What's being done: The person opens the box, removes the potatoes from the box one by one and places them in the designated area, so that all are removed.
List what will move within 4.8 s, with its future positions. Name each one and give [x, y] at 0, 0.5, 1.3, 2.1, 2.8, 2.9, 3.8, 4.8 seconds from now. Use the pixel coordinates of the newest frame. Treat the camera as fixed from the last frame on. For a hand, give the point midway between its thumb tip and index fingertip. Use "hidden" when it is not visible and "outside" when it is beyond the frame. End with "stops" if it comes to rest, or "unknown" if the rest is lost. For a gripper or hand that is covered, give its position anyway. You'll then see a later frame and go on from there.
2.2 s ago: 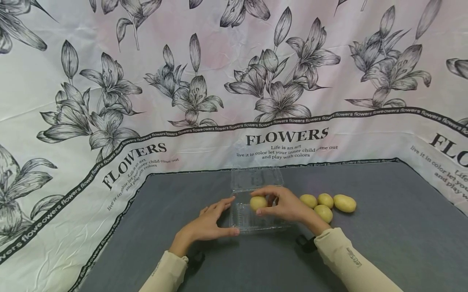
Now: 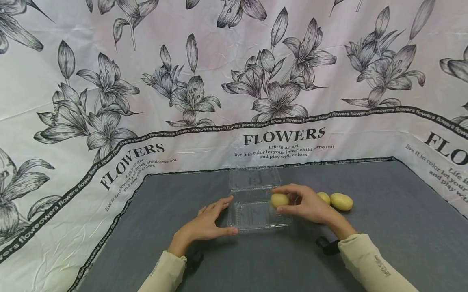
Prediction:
yellow potato: [280, 200] [287, 200] [298, 198] [314, 197] [326, 199] [329, 200] [342, 214] [342, 222]
right hand: [278, 201] [284, 200] [296, 197] [311, 196] [325, 197] [327, 197] [340, 211] [341, 218]

